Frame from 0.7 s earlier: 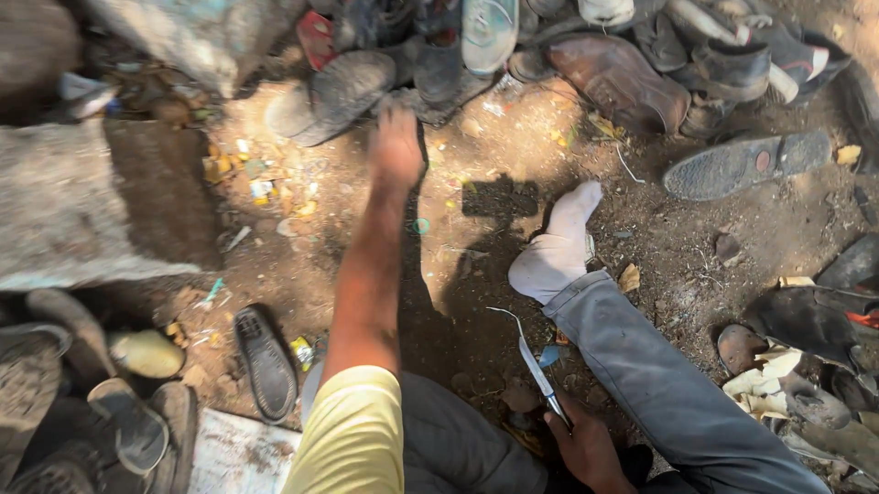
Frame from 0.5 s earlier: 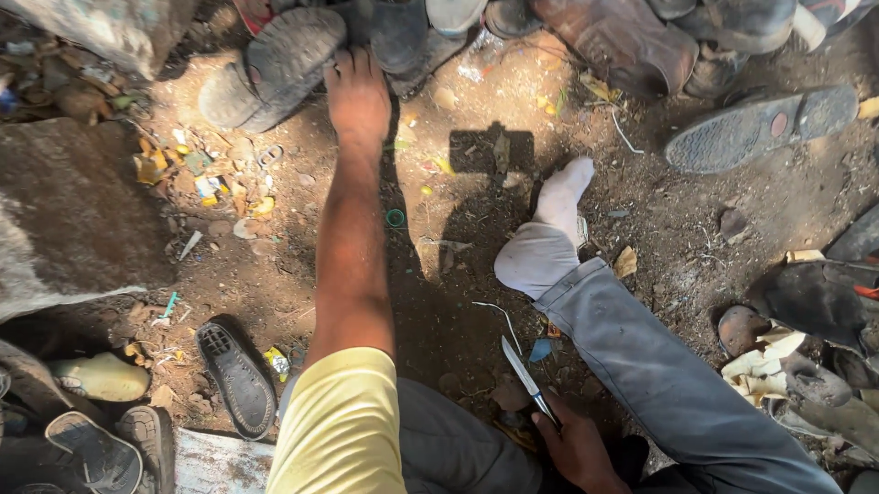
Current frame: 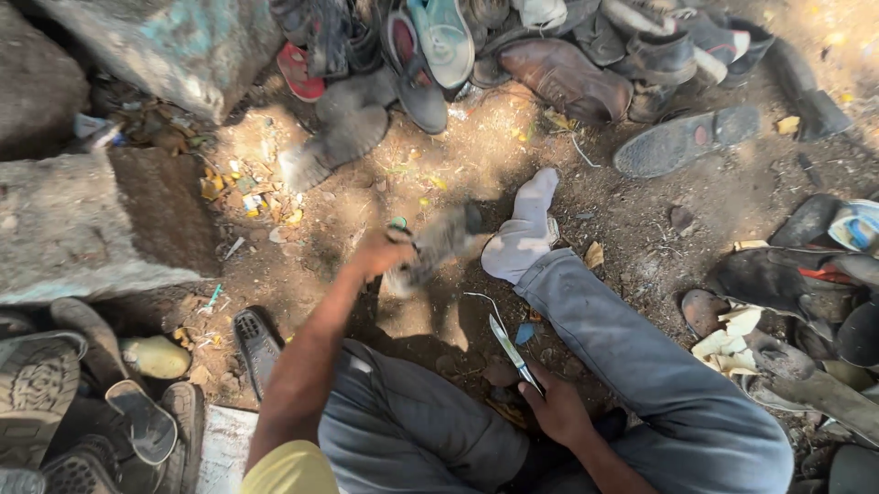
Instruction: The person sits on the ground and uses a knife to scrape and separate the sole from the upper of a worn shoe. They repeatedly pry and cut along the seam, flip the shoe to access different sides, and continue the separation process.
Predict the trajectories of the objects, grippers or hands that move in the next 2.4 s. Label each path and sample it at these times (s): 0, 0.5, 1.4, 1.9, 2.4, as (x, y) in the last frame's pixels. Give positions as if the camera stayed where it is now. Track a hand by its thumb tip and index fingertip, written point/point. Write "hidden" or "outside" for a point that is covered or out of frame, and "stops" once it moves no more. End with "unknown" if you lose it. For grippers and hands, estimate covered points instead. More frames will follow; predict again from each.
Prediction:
worn dark dusty shoe: (437, 247) (445, 249) (459, 255) stops
knife: (515, 354) (518, 355) (462, 302) (485, 328) (476, 320)
left hand: (412, 247)/(404, 236) (419, 283)/(412, 274) (444, 298)/(440, 293) (446, 289)/(441, 290) (440, 286)/(434, 273)
right hand: (523, 386)/(528, 361) (528, 393)/(531, 372) (471, 331)/(475, 306) (485, 357)/(492, 319) (476, 344)/(480, 305)

